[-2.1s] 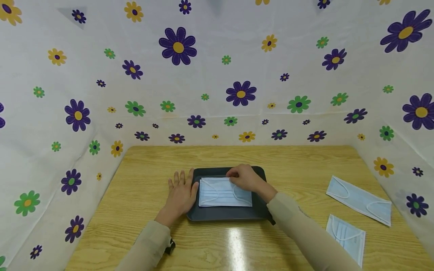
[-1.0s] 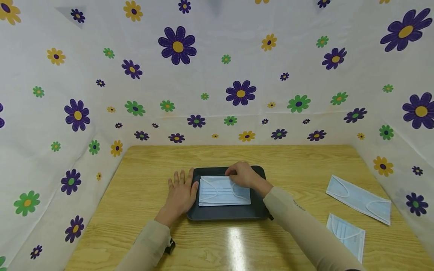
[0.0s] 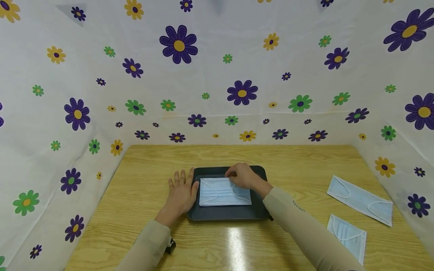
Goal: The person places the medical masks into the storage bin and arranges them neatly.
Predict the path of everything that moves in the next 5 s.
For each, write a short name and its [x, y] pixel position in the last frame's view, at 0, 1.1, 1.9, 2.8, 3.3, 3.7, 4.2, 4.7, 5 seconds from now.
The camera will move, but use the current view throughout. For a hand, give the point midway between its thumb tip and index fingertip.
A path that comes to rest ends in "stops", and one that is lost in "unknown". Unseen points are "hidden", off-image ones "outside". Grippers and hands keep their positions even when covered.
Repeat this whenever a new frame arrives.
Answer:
right hand: [229, 176] [236, 168] [272, 165] [309, 180] [328, 188] [345, 193] [350, 198] [343, 200] [342, 201]

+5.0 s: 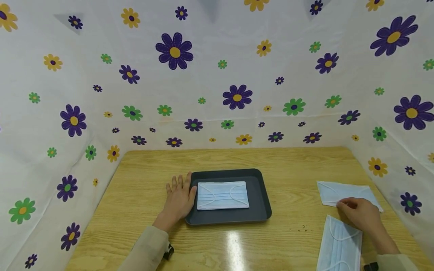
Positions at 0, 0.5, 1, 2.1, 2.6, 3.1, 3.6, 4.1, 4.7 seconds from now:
light blue medical mask: [349, 196] [340, 196] [335, 195] [323, 189] [324, 189] [318, 184] [304, 182] [282, 183] [254, 188]
right hand: [337, 201] [347, 209] [346, 205] [336, 200] [340, 187] [337, 182] [319, 177] [294, 175] [265, 176]

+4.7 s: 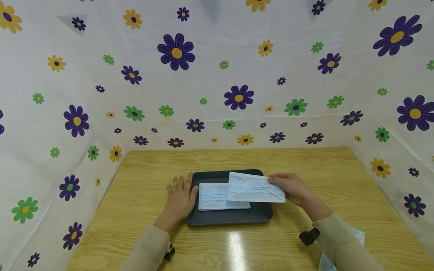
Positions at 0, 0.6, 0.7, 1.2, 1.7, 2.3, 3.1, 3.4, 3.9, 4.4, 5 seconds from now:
light blue medical mask: [256, 188] [238, 192] [235, 193] [228, 194] [225, 194] stops
right hand: [267, 177] [248, 180] [246, 180] [239, 180] [236, 181] [236, 177] [240, 176] [243, 174] [245, 174] [247, 172] [266, 175]

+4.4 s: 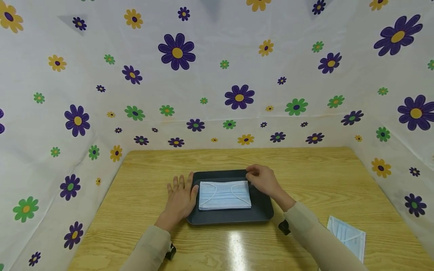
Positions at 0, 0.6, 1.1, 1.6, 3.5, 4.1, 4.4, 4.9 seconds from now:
light blue medical mask: [346, 243] [346, 243] [346, 243] [346, 243] hidden [322, 231] [315, 228] [306, 227]
right hand: [247, 172] [267, 174] [290, 182] [317, 196] unknown

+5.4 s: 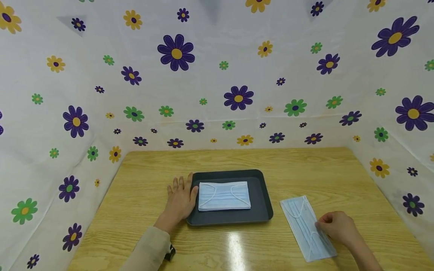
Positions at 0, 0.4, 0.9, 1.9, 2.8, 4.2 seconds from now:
light blue medical mask: [307, 228] [308, 223] [303, 210] [302, 205] [294, 194] [237, 194]
right hand: [316, 222] [316, 212] [318, 197] [316, 198] [306, 187] [246, 183]

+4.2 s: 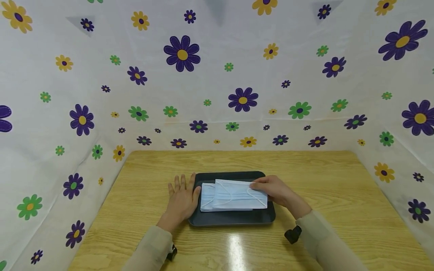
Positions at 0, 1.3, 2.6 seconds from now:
light blue medical mask: [240, 195] [228, 195] [228, 195]
right hand: [249, 184] [237, 182] [245, 177]

